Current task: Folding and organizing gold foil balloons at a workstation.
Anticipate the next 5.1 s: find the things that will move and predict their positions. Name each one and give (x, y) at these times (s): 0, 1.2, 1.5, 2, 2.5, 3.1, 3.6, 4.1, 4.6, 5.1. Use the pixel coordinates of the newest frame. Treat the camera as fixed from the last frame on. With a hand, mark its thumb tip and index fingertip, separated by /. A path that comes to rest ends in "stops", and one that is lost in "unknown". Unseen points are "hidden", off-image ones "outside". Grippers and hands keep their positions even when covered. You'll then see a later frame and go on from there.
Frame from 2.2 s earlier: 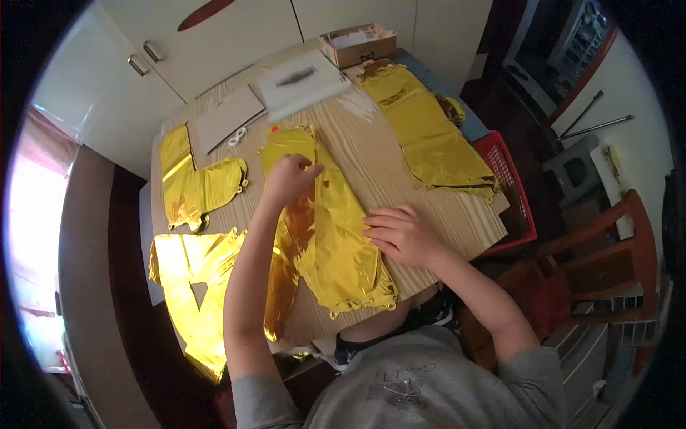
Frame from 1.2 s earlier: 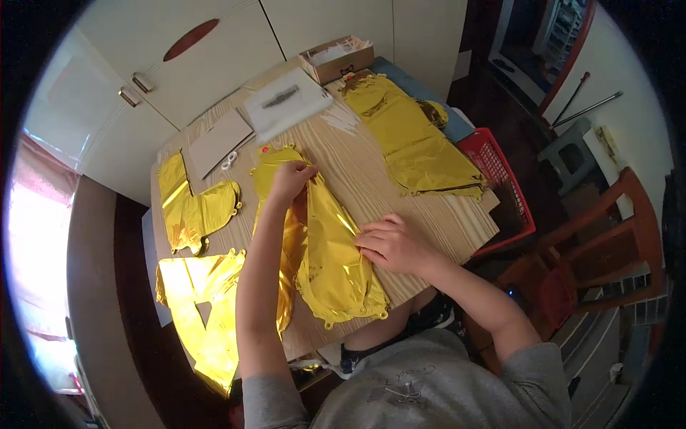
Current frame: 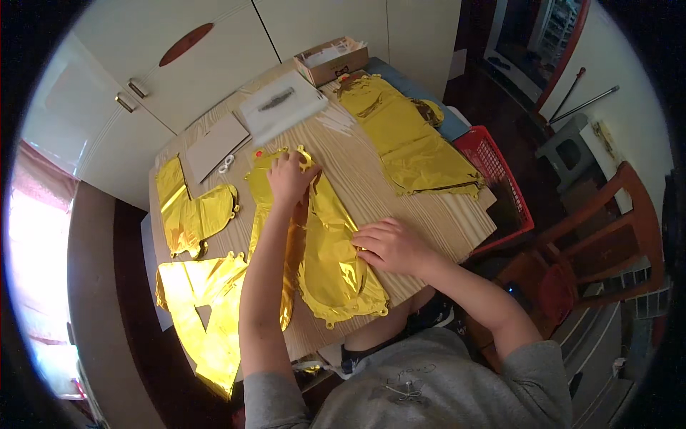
left hand: (318, 169)/(303, 159) (344, 216)/(321, 173) (342, 217)/(318, 176) (342, 217)/(319, 175) (348, 221)/(315, 171) (337, 193)/(309, 152) (348, 215)/(326, 182) (342, 207)/(322, 167) (339, 207)/(313, 152) (339, 210)/(314, 153)
right hand: (362, 253)/(357, 241) (371, 239)/(360, 236) (371, 241)/(361, 239) (371, 248)/(364, 244) (374, 254)/(366, 245) (375, 254)/(365, 246) (376, 255)/(366, 246) (376, 255)/(365, 245) (375, 256)/(366, 247) (369, 220)/(351, 215)

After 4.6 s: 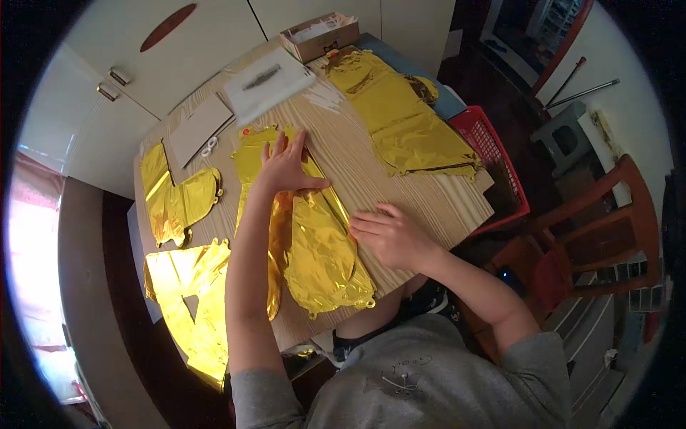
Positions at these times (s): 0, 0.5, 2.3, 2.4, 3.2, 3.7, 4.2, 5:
right hand: (365, 240)/(355, 231) (359, 201)/(340, 197) (385, 233)/(364, 235) (384, 233)/(365, 235) (380, 219)/(356, 217) (373, 222)/(354, 218) (374, 221)/(355, 220) (379, 234)/(364, 236)

